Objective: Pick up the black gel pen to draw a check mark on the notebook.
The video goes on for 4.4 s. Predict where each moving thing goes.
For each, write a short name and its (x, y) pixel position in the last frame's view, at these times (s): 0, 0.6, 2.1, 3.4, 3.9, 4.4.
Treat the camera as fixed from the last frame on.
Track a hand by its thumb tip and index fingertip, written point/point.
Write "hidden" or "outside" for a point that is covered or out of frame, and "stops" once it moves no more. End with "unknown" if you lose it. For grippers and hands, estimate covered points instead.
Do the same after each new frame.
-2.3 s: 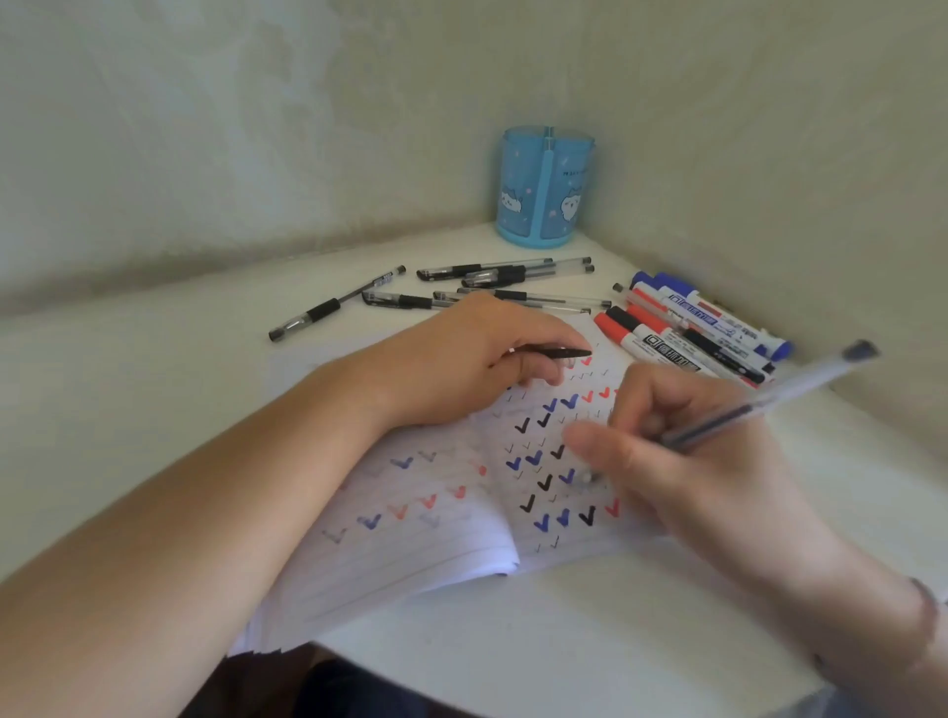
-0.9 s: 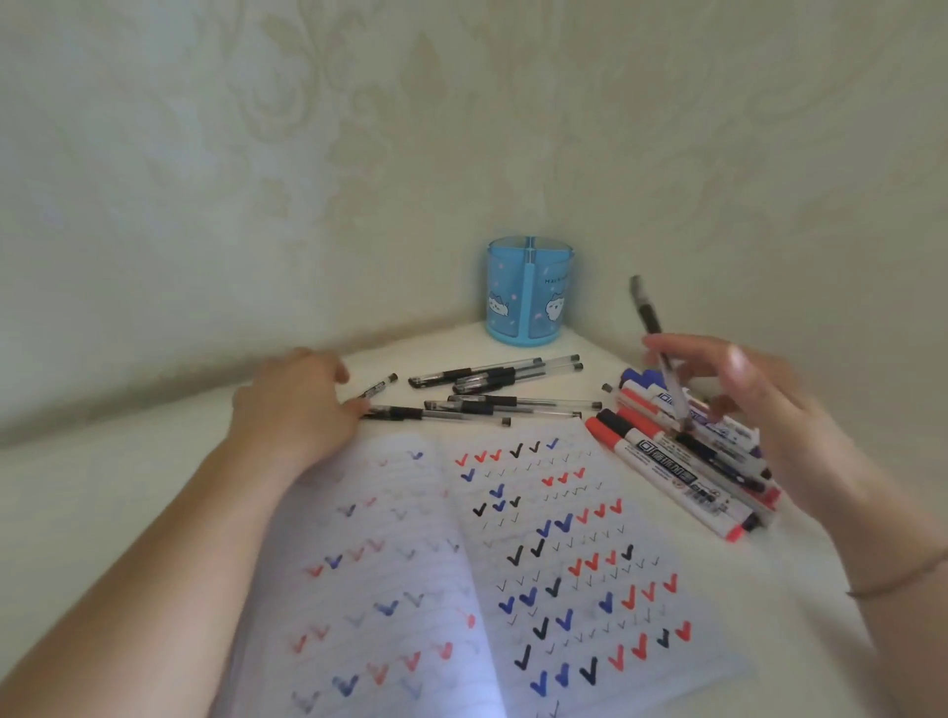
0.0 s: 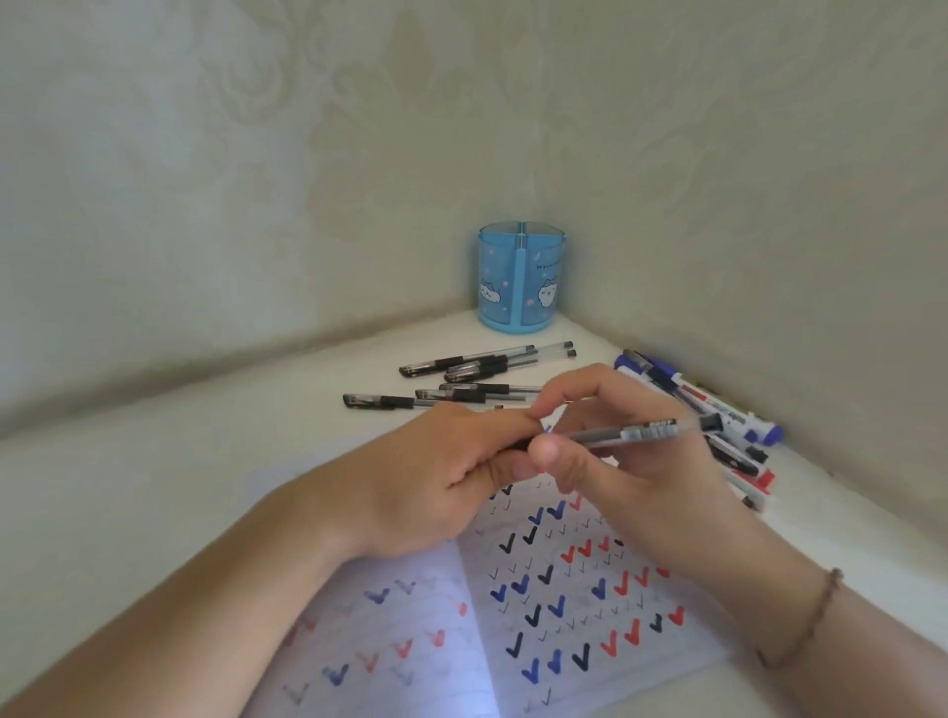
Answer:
black gel pen: (607, 435) (702, 414) (736, 573) (689, 322) (680, 411) hidden
black gel pen: (415, 404) (415, 404) (415, 404) (415, 404) (441, 390) (621, 477)
left hand: (549, 447)/(549, 472) (473, 403)/(512, 412) (513, 458)/(529, 430) (427, 395)/(439, 370) (390, 380)/(401, 381) (553, 455)/(556, 482)
right hand: (529, 455)/(530, 421) (578, 394)/(595, 452) (591, 572)/(636, 554) (656, 355)/(660, 368) (673, 381)/(696, 390) (522, 438)/(554, 470)

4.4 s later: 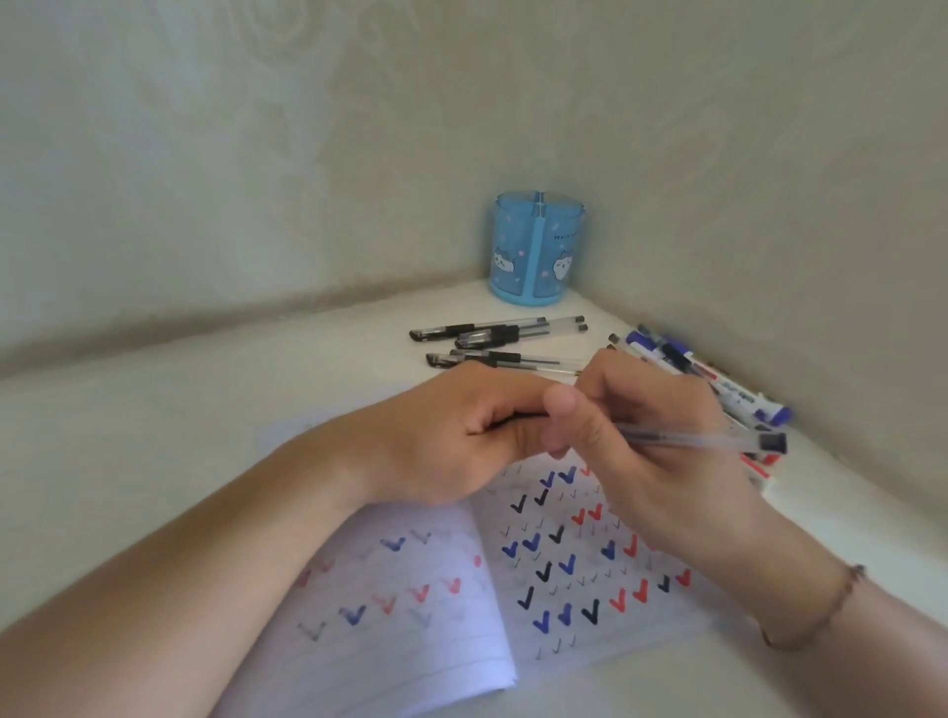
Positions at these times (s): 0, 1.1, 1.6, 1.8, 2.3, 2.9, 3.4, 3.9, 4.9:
black gel pen: (652, 435) (742, 547) (726, 551) (741, 544) (732, 485) (691, 505) (754, 318) (707, 378) (709, 385)
black gel pen: (501, 366) (501, 366) (501, 366) (501, 366) (501, 366) (501, 366) (501, 366) (496, 353) (754, 465)
left hand: (577, 416)/(574, 445) (529, 415)/(577, 403) (526, 423)/(587, 414) (531, 420)/(576, 402) (548, 420)/(579, 421) (551, 457)/(587, 460) (461, 370)/(464, 341) (432, 338)/(437, 341) (563, 416)/(590, 419)
right hand: (552, 394)/(575, 432) (589, 568)/(669, 596) (596, 574)/(671, 595) (581, 557)/(664, 583) (684, 481)/(671, 469) (618, 506)/(618, 485) (728, 339)/(729, 345) (701, 353)/(716, 371) (697, 393)/(619, 420)

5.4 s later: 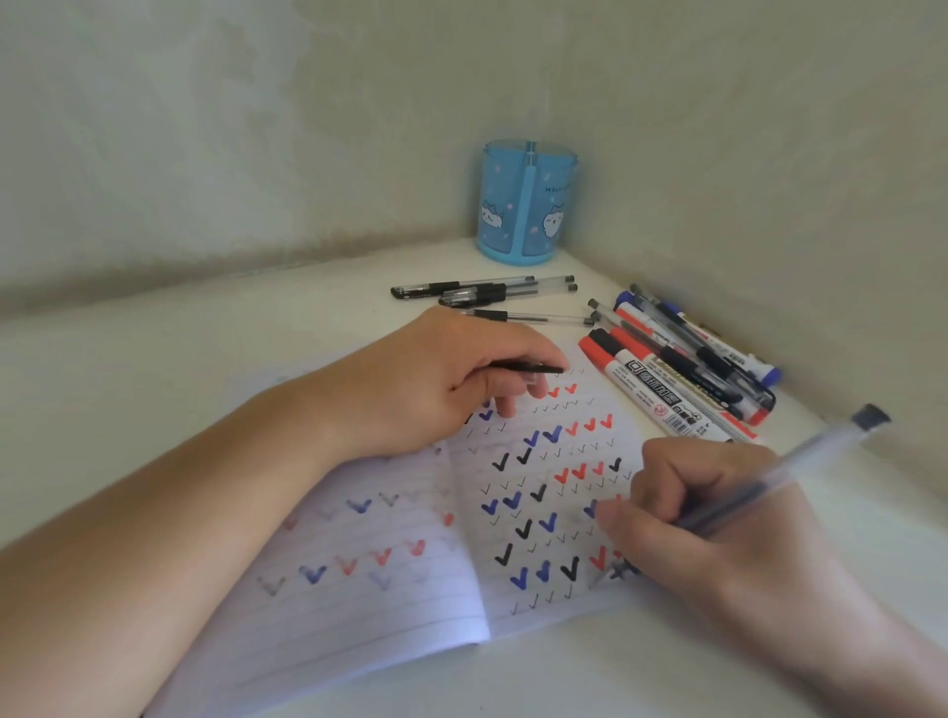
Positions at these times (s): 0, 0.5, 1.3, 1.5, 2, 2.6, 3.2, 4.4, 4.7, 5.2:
black gel pen: (738, 497) (737, 495) (759, 449) (718, 453) (726, 449) (738, 348) hidden hidden (706, 346) (706, 346)
black gel pen: (521, 317) (521, 317) (521, 317) (521, 317) (521, 317) (521, 317) (505, 307) (819, 463) (783, 502) (763, 503)
left hand: (522, 370)/(560, 354) (525, 377)/(573, 369) (543, 370)/(584, 366) (558, 391)/(597, 390) (579, 374)/(616, 356) (466, 329)/(475, 293) (445, 320)/(465, 316) (557, 379)/(565, 417) (556, 425)/(582, 390) (556, 425)/(587, 411)
right hand: (588, 511)/(676, 550) (600, 513)/(680, 542) (697, 428)/(692, 426) (616, 456)/(635, 429) (643, 447)/(635, 426) (708, 362)/(700, 352) (658, 319)/(655, 345) (702, 402)/(634, 408) (591, 506)/(680, 542) (620, 522)/(685, 544)

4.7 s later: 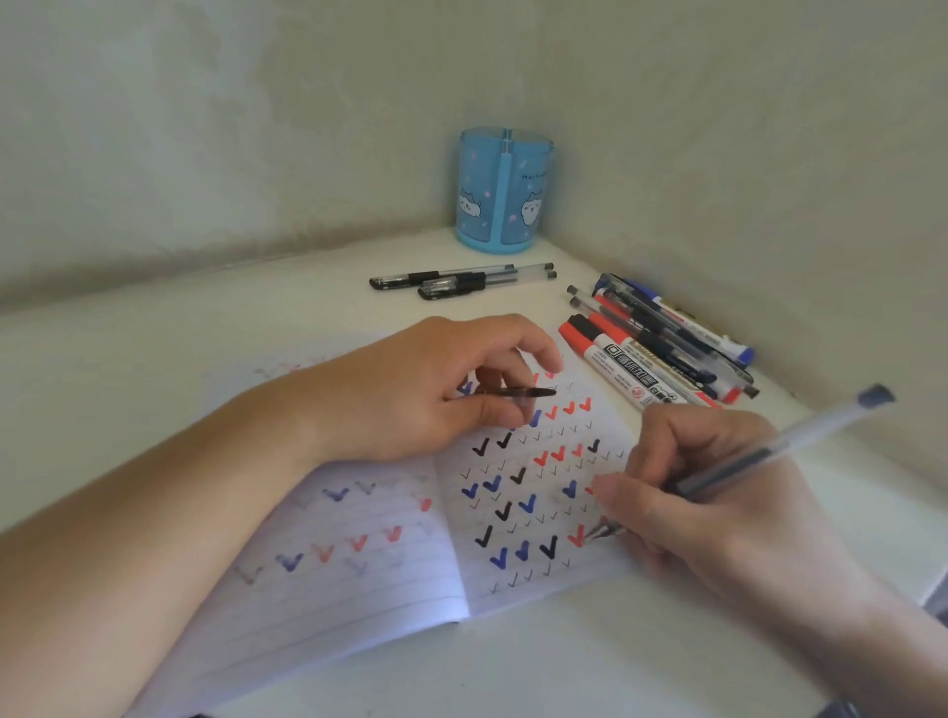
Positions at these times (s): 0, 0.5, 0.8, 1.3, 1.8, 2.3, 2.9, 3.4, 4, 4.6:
black gel pen: (738, 466) (723, 471) (761, 459) (695, 459) (686, 474) (592, 402) (680, 316) hidden hidden hidden
black gel pen: (487, 283) (487, 283) (487, 283) (487, 283) (487, 283) (487, 283) (487, 283) (480, 278) (555, 242) (706, 353)
left hand: (534, 409)/(559, 373) (534, 408)/(564, 394) (535, 412)/(566, 384) (546, 410)/(565, 394) (550, 409)/(577, 407) (527, 365)/(542, 337) (401, 305)/(442, 306) (414, 263)/(400, 279) (468, 252)/(480, 266) (531, 350)/(555, 351)
right hand: (566, 485)/(653, 516) (596, 500)/(658, 518) (579, 459)/(658, 485) (590, 460)/(617, 429) (601, 459)/(605, 424) (604, 411)/(600, 401) (689, 310)/(697, 331) (511, 271)/(505, 258) (529, 211)/(552, 215) (640, 307)/(580, 303)

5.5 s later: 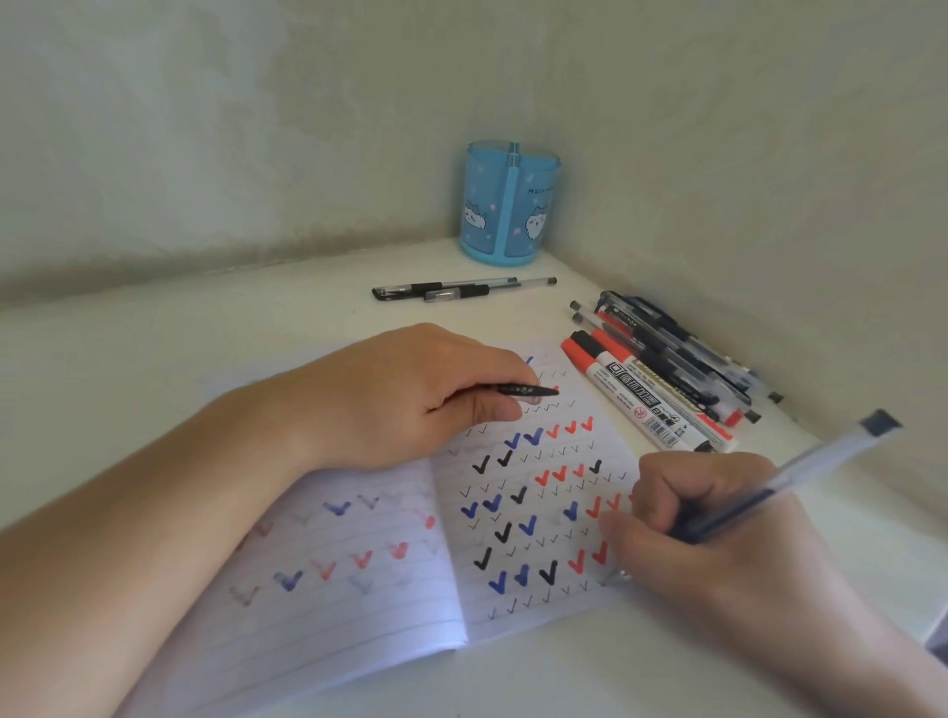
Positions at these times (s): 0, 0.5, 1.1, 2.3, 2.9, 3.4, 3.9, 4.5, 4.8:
black gel pen: (748, 500) (763, 346) (655, 324) (641, 352) (696, 321) hidden hidden (704, 340) (704, 340)
black gel pen: (490, 289) (490, 289) (490, 289) (490, 289) (490, 289) (490, 289) (502, 273) (634, 431) (655, 418)
left hand: (531, 393)/(547, 379) (518, 351)/(516, 351) (505, 314)/(515, 329) (516, 353)/(522, 379) (465, 308)/(464, 311) (451, 331)/(448, 317) (472, 298)/(457, 272) (550, 404)/(536, 448) (574, 410)/(534, 436)
right hand: (600, 525)/(680, 558) (678, 336)/(638, 349) (631, 325)/(621, 336) (667, 336)/(605, 354) (713, 332)/(707, 341) (550, 276)/(540, 266) (578, 249)/(569, 255) (559, 401)/(573, 419) (612, 364)/(585, 386)

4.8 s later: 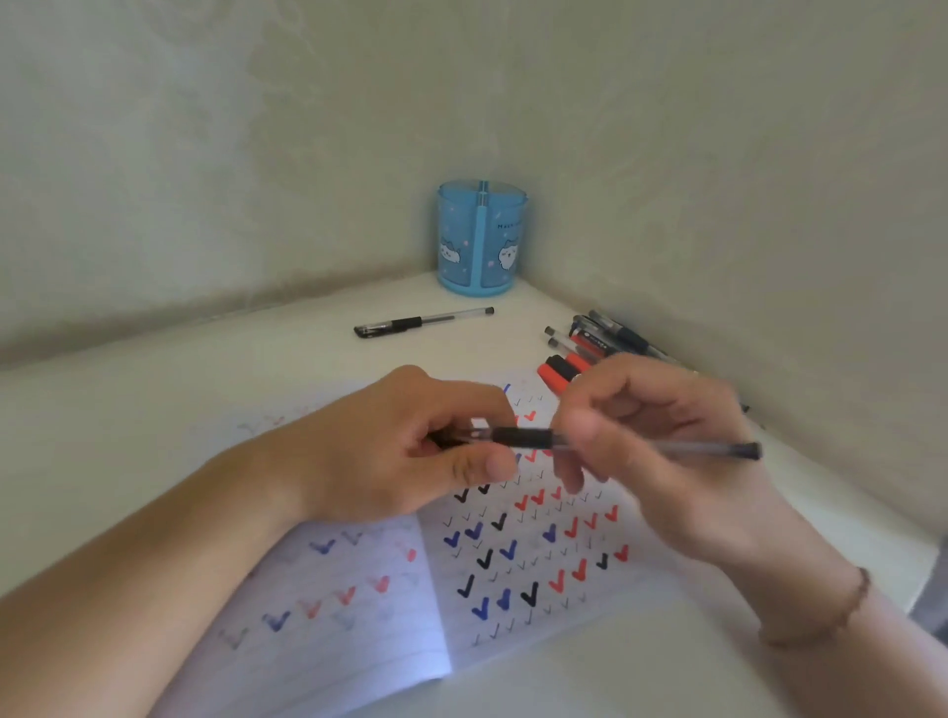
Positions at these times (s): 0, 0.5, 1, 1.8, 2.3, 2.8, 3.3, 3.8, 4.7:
black gel pen: (610, 443) (726, 502) (723, 510) (676, 492) (660, 490) (631, 489) (660, 364) hidden hidden
black gel pen: (424, 321) (424, 321) (424, 321) (424, 321) (424, 321) (424, 321) (424, 321) (424, 321) (576, 384)
left hand: (536, 440)/(507, 464) (482, 444)/(519, 413) (490, 453)/(519, 430) (510, 454)/(521, 435) (523, 457)/(541, 447) (513, 452)/(531, 445) (488, 368)/(483, 314) (418, 351)/(413, 344) (504, 394)/(502, 401)
right hand: (567, 395)/(547, 416) (587, 520)/(664, 550) (601, 533)/(675, 569) (634, 494)/(631, 469) (613, 499)/(591, 464) (600, 511)/(584, 461) (667, 363)/(671, 380) (529, 297)/(522, 285) (558, 366)/(568, 351)

